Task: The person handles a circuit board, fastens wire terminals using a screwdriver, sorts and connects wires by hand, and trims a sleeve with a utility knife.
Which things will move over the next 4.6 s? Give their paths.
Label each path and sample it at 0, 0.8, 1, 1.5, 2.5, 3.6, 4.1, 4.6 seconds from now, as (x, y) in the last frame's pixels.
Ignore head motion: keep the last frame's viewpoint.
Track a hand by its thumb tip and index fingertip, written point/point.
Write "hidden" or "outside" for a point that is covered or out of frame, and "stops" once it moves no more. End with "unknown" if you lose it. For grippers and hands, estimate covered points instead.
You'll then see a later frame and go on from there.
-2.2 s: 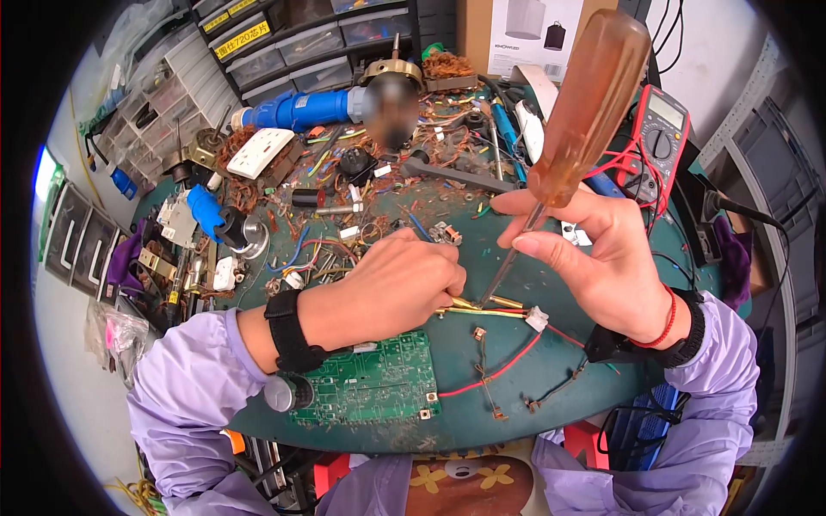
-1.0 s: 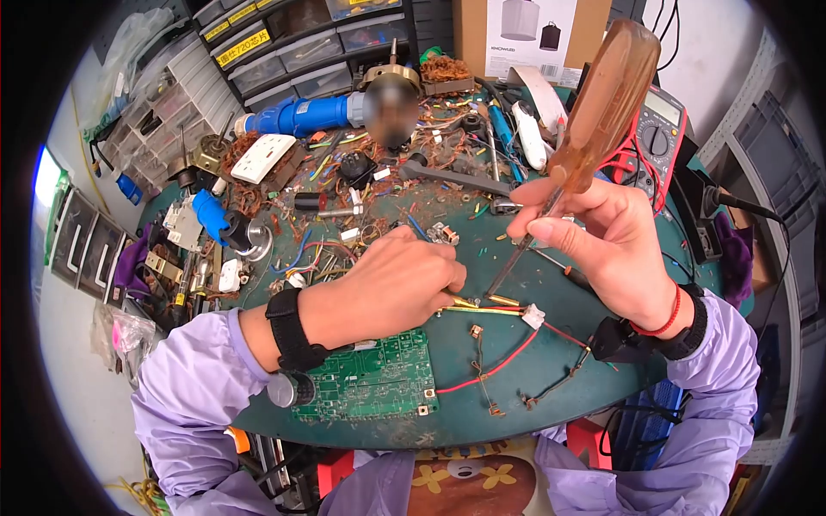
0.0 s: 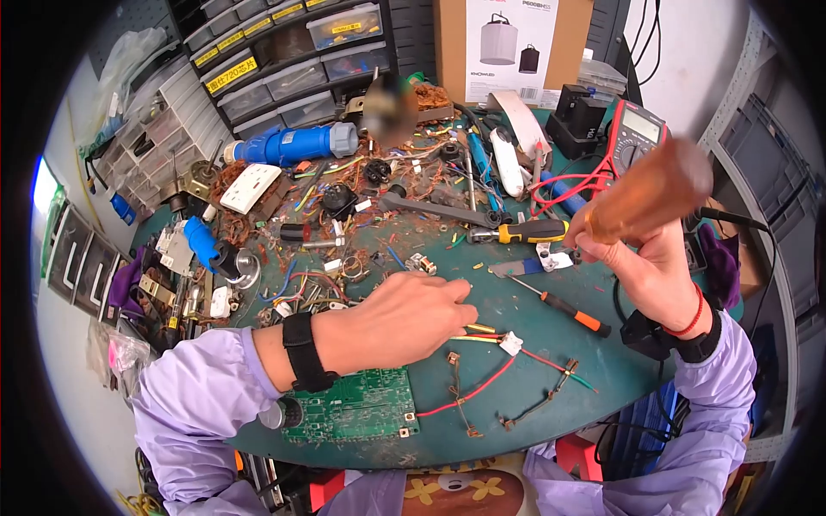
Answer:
large screwdriver with amber handle: (587, 230) (524, 273) (502, 250) (494, 270) (525, 301) (531, 305) (528, 302) (473, 274)
small orange and black screwdriver: (555, 302) hidden hidden hidden (574, 285) (563, 281) stops
left hand: (442, 328)/(451, 320) (439, 327)/(454, 321) (442, 329)/(452, 322) (449, 334)/(448, 323) (450, 334)/(453, 325) (442, 324)/(448, 316) (452, 320)/(454, 308) (435, 318)/(439, 304)
right hand: (583, 243)/(570, 232) (552, 317)/(540, 298) (552, 304)/(539, 287) (532, 298)/(533, 287) (587, 301)/(599, 290) (558, 331)/(573, 314) (536, 322)/(551, 306) (484, 320)/(496, 313)

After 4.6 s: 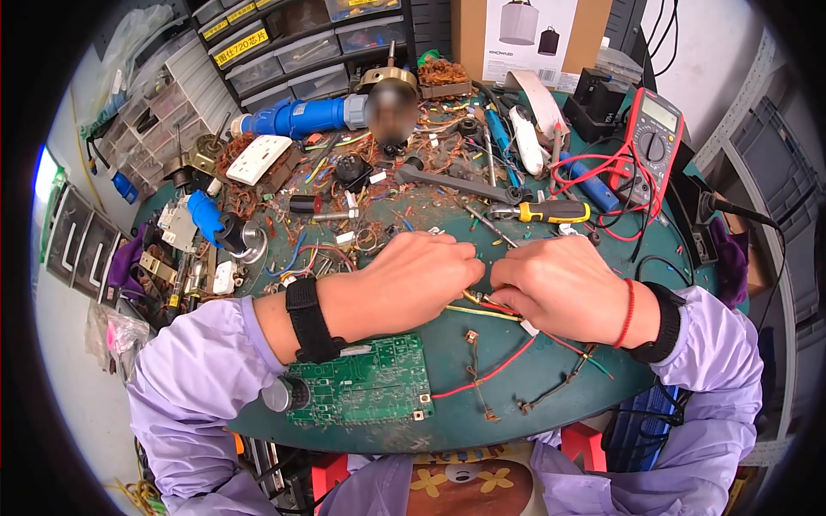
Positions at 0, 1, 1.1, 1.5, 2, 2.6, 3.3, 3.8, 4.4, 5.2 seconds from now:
large screwdriver with amber handle: (514, 245) (514, 245) (514, 245) (514, 245) (514, 245) (514, 245) (514, 245) (560, 276) (637, 279) (651, 272)
long brass terminal pin: (470, 297) (465, 295) (467, 297) (467, 297) (464, 295) (461, 280) (459, 289) (460, 288) (453, 293) (456, 293)
right hand: (505, 297)/(518, 291) (494, 297)/(495, 293) (490, 298)/(494, 292) (491, 299)/(495, 294) (488, 300)/(496, 295) (489, 289)/(491, 288) (549, 300)/(578, 281) (589, 314)/(607, 292) (673, 305)/(685, 277) (684, 297)/(683, 267)

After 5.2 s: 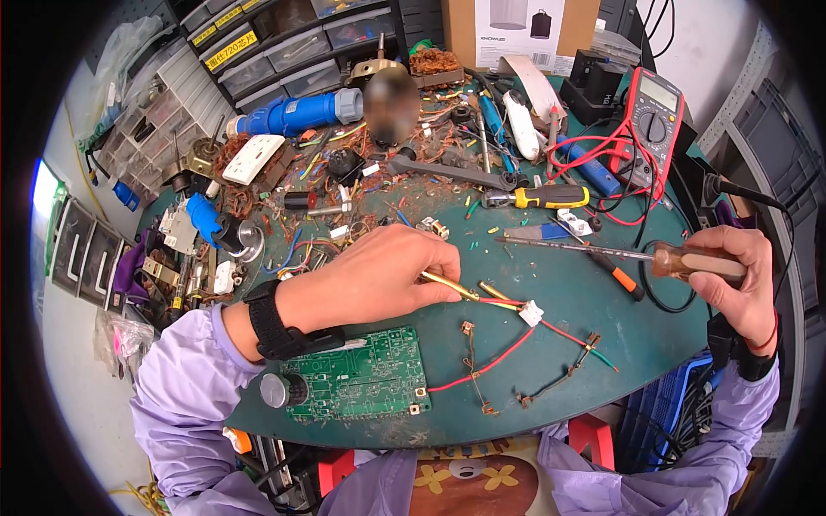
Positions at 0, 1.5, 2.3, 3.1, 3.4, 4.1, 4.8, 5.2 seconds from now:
large screwdriver with amber handle: (649, 257) (645, 285) (645, 275) (640, 274) (636, 270) (633, 272) (590, 299) (572, 298)
long brass terminal pin: (449, 284) (455, 282) (456, 267) (453, 259) (453, 260) (446, 267) stops
left hand: (452, 299)/(444, 283) (457, 296)/(460, 282) (461, 282)/(460, 274) (469, 272)/(459, 275) (470, 274)/(458, 277) (461, 277)/(448, 281) (452, 291)/(448, 284) (457, 286)/(454, 277)
right hand: (689, 284)/(687, 251) (691, 295)/(681, 265) (673, 314)/(677, 255) (670, 298)/(672, 262) (652, 294)/(663, 259) (641, 297)/(644, 270) (601, 315)/(604, 291) (586, 304)/(586, 285)

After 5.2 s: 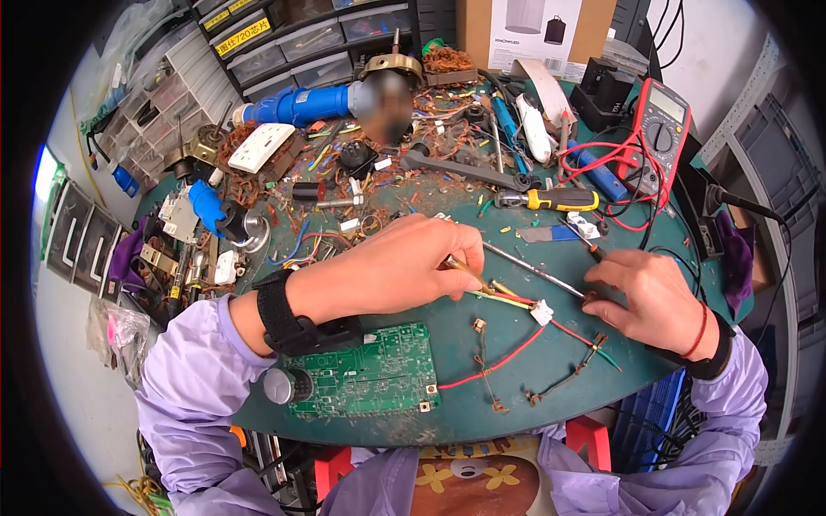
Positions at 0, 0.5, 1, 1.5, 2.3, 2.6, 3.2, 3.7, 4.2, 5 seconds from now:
large screwdriver with amber handle: (583, 298) (504, 249) stops
long brass terminal pin: (465, 270) (477, 254) (472, 255) (471, 252) (471, 251) (476, 257) (476, 256) (471, 251) (471, 252) (475, 259)
left hand: (474, 283)/(469, 274) (487, 263)/(477, 263) (484, 257)/(475, 266) (483, 259)/(479, 264) (485, 258)/(478, 264) (486, 259)/(478, 266) (484, 261)/(477, 265) stops
right hand: (595, 305)/(596, 286) (509, 271)/(526, 274) (503, 279)/(519, 279) (503, 283)/(518, 277) (503, 281)/(515, 277) (500, 283)/(510, 277) (500, 284)/(519, 277) (501, 285)/(521, 276) (497, 281)/(516, 280) (507, 282)/(517, 275)

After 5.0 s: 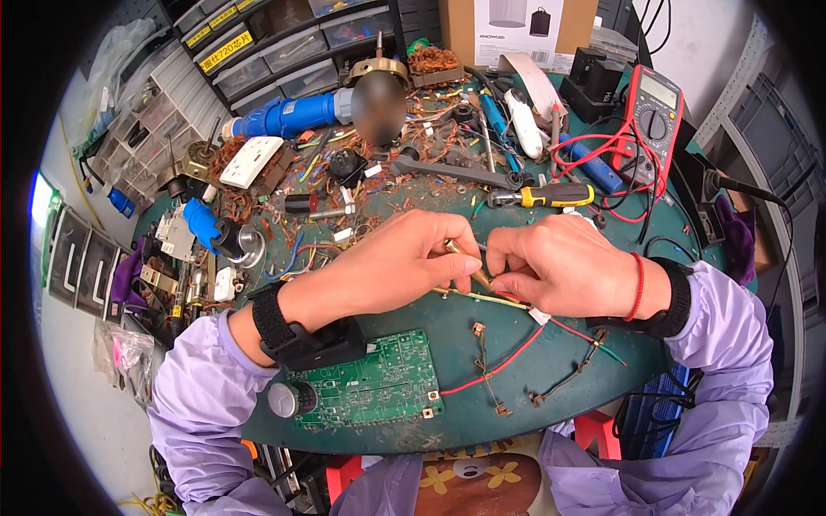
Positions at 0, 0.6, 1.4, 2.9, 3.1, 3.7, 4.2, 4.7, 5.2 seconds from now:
red, yellow and green wire bundle with white connector: (539, 316) (539, 311) (543, 320) (553, 340) (552, 339) (554, 334) stops
long brass terminal pin: (469, 263) (460, 270) (470, 269) (399, 261) (412, 259) (416, 258) hidden hidden hidden
left hand: (473, 266)/(470, 269) (463, 274)/(462, 272) (466, 272)/(470, 270) (388, 254)/(388, 244) (398, 244)/(398, 237) (417, 239)/(415, 235) (502, 298)/(508, 280) (499, 299)/(500, 289) (487, 275)/(490, 269)
right hand: (503, 285)/(512, 277) (525, 278)/(528, 279) (521, 296)/(518, 291) (540, 324)/(537, 314) (540, 323)/(535, 314) (540, 312)/(535, 309) (541, 308)/(537, 307) (536, 312)/(537, 309) (540, 317)/(535, 308)

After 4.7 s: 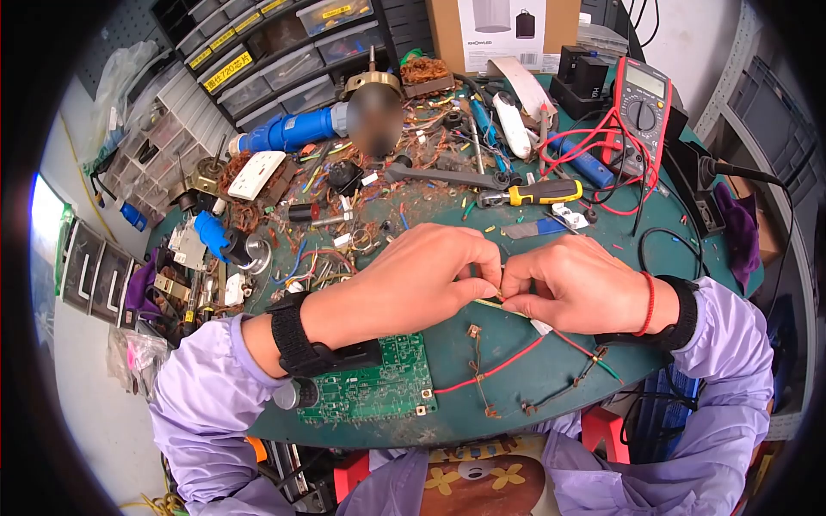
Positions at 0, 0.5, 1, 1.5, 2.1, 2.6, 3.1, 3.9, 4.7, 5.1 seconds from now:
short brass terminal pin: (498, 295) (493, 290) (500, 294) (488, 284) (492, 262) (495, 259) (500, 265) (498, 271) (495, 277) (504, 277)
left hand: (483, 293)/(484, 283) (472, 271)/(476, 265) (476, 282)/(484, 281) (456, 281)/(466, 270) (471, 261)/(471, 257) (478, 263)/(477, 253) (480, 264)/(480, 255) (476, 271)/(480, 261) (474, 272)/(477, 262) (481, 272)/(486, 267)
right hand: (521, 305)/(523, 302) (525, 309)/(521, 301) (533, 311)/(529, 305) (533, 306)/(526, 299) (508, 273)/(508, 267) (515, 265)/(517, 268) (513, 265)/(520, 279) (512, 265)/(520, 277) (516, 276)/(524, 282) (525, 280)/(537, 283)

